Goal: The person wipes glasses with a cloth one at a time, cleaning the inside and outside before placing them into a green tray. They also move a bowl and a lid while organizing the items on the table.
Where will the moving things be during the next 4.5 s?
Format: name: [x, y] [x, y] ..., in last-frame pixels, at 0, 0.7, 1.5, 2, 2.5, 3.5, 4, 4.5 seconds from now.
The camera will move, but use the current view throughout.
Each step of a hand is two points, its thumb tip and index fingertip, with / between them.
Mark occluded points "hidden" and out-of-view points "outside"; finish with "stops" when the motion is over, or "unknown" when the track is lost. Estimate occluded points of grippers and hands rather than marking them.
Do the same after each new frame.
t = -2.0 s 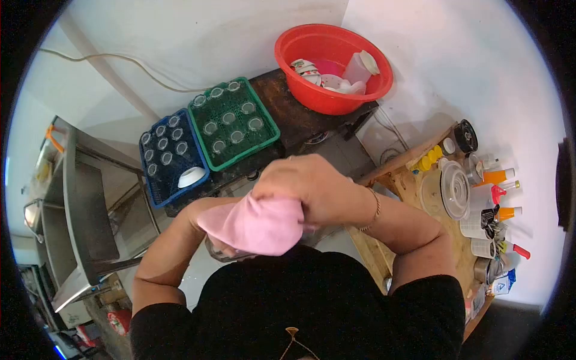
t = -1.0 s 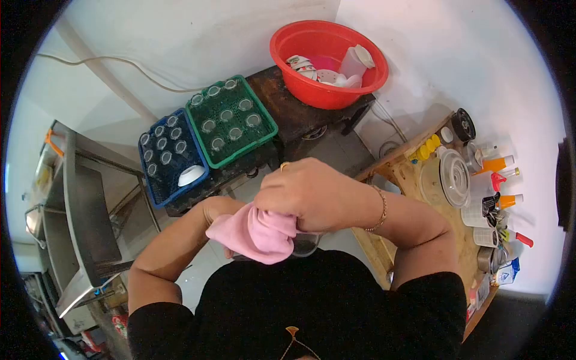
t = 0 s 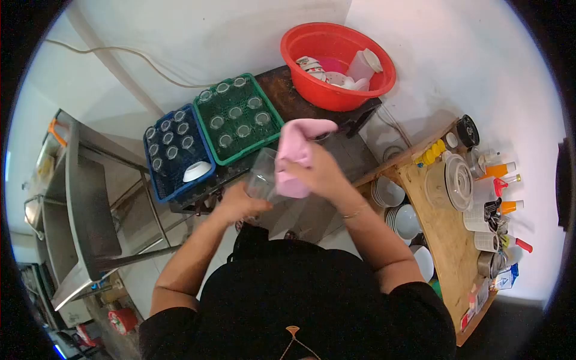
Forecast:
pink cloth: [295, 153] [279, 177] [293, 129] [299, 134] [307, 141] [312, 146] [320, 155] [295, 150]
clear drinking glass: [263, 175] [202, 146] [232, 96] [244, 98] [247, 104] [252, 103] stops
clear drinking glass: [240, 83] [240, 83] [240, 83] [240, 83] [240, 83] [239, 80] [239, 76] [206, 67]
left hand: [269, 205]/[261, 195] [187, 165]/[189, 144] [227, 97]/[219, 90] [245, 93]/[235, 94] [257, 90]/[239, 89] [248, 83]/[238, 79] [244, 77]/[237, 74] [189, 72]/[202, 74]
right hand: [284, 161]/[291, 151] [272, 164]/[279, 167] [286, 122]/[293, 125] [291, 126]/[298, 131] [299, 134]/[306, 138] [308, 138]/[313, 143] [314, 146]/[321, 151] [289, 139]/[295, 144]

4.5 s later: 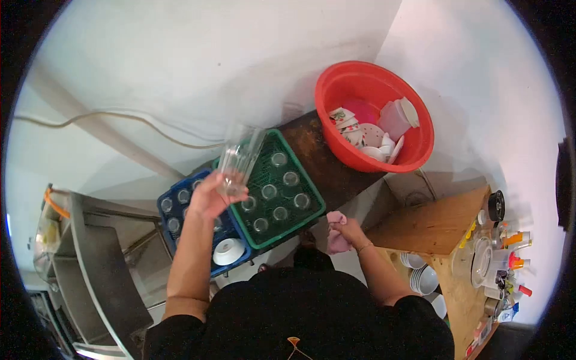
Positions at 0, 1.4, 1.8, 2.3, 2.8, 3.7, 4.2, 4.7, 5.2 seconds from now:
pink cloth: [337, 233] [360, 350] outside outside [369, 332] [381, 324] [383, 345] [378, 319] [373, 298]
clear drinking glass: [239, 160] [331, 320] [359, 358] outside [353, 340] [358, 332] [366, 354] [360, 308] [365, 315]
left hand: [219, 174]/[235, 168] [352, 341]/[347, 302] outside/[372, 350] outside [334, 354]/[342, 333] [337, 344]/[347, 328] outside/[355, 356] [339, 319]/[345, 308] [374, 323]/[365, 300]
right hand: [331, 223]/[335, 224] [346, 333]/[348, 320] [402, 343]/[393, 334] outside [358, 335]/[358, 326] [368, 323]/[367, 316] [390, 345]/[388, 340] [373, 306]/[366, 302] [369, 309]/[385, 284]

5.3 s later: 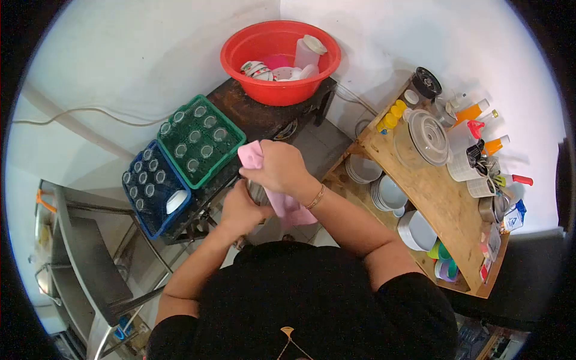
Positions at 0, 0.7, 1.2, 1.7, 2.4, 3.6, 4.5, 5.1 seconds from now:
pink cloth: [277, 198] [229, 162] [206, 210] [237, 189] [250, 133] [249, 135] [252, 132] [250, 130]
clear drinking glass: [258, 192] [192, 152] [169, 156] [140, 170] [158, 127] [186, 130] stops
left hand: [271, 204]/[250, 180] [222, 173]/[198, 140] [188, 175]/[165, 137] [151, 179]/[153, 175] [162, 137]/[151, 138] [193, 128]/[187, 136] [184, 113]/[171, 118] [184, 118]/[178, 117]
right hand: [251, 169]/[258, 148] [221, 134]/[214, 143] [188, 184]/[185, 172] [233, 160]/[240, 172] [239, 115]/[249, 129] [238, 122]/[250, 136] [245, 120]/[254, 130] [249, 125]/[257, 127]

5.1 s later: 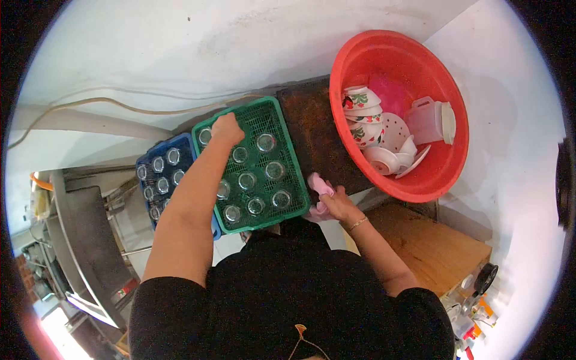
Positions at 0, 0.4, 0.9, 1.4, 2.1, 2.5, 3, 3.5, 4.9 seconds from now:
pink cloth: [319, 193] [327, 194] [171, 235] [169, 285] [153, 281] [150, 305] [138, 331] [155, 303] [141, 291]
clear drinking glass: [232, 126] [220, 126] [187, 253] [145, 304] [148, 286] [140, 298] [136, 313] [145, 293] [122, 265]
left hand: [239, 131]/[231, 120] [211, 131]/[201, 124] [200, 286]/[206, 249] [136, 306]/[168, 305] [145, 298]/[172, 289] [135, 319]/[148, 301] [136, 329]/[154, 311] [149, 310]/[150, 276] [114, 264]/[136, 249]
right hand: [321, 193]/[328, 189] [341, 183]/[331, 179] [164, 241]/[169, 231] [130, 252]/[132, 242] [122, 252]/[126, 249] [132, 307]/[121, 278] [141, 324]/[121, 311] [152, 292]/[141, 281] [128, 297]/[124, 273]

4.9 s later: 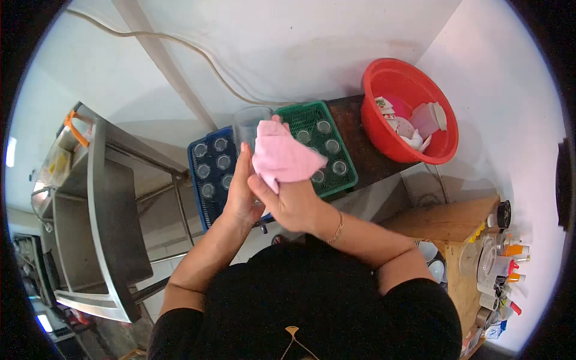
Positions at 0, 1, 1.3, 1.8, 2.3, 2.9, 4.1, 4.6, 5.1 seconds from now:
pink cloth: [284, 157] [284, 213] [301, 191] [308, 131] [283, 139] [286, 113] [295, 189] [366, 171] [355, 176]
clear drinking glass: [252, 144] [277, 151] [247, 145] [276, 152] [258, 162] [270, 172] [269, 160] [280, 120] [308, 108]
left hand: [241, 141]/[276, 131] [284, 174]/[265, 145] [262, 147]/[256, 141] [268, 149]/[273, 145] [259, 155]/[270, 151] [255, 177]/[283, 169] [276, 173]/[274, 155] [274, 133]/[265, 123] [303, 120]/[286, 106]
right hand: [250, 177]/[262, 143] [270, 150]/[254, 163] [305, 150]/[294, 162] [271, 137]/[281, 123] [254, 137]/[270, 115] [286, 109]/[278, 128] [292, 158]/[281, 171] [360, 162]/[362, 174] [347, 172]/[356, 169]

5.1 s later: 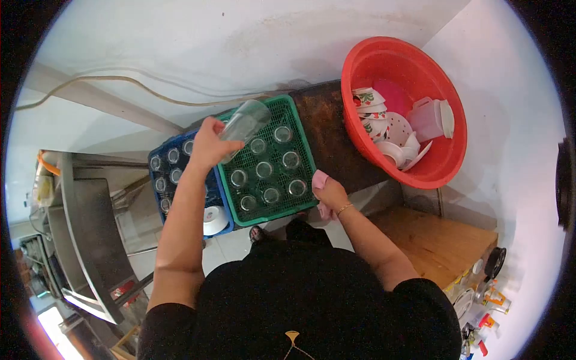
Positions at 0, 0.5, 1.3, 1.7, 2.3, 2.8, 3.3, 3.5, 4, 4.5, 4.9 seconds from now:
pink cloth: [321, 192] [321, 190] [319, 190] [320, 190] [321, 188] [321, 191] [320, 188] [323, 190] [244, 220] [157, 273] [172, 256]
clear drinking glass: [257, 146] [257, 146] [257, 146] [257, 146] [257, 146] [257, 146] [245, 146] [239, 142] [202, 211] [164, 274] [131, 302]
clear drinking glass: [241, 129] [272, 112] [282, 103] [274, 112] [274, 112] [274, 112] [274, 112] [274, 112] [274, 112] [274, 112] hidden
left hand: [239, 142]/[220, 124] [267, 123]/[256, 104] [295, 112]/[273, 91] [281, 109]/[256, 105] [235, 114]/[224, 107] [268, 151]/[255, 136] [250, 144]/[236, 139] [228, 140]/[224, 141] [173, 225]/[202, 203] [168, 293]/[185, 255] [121, 321]/[158, 314]
right hand: [311, 188]/[325, 181] [314, 187]/[322, 181] [313, 189]/[319, 181] [313, 188]/[317, 183] [314, 188]/[317, 182] [315, 187]/[316, 183] [314, 186]/[317, 179] [315, 185]/[323, 181] [244, 227]/[242, 202] [115, 247]/[128, 225] [160, 218]/[150, 213]

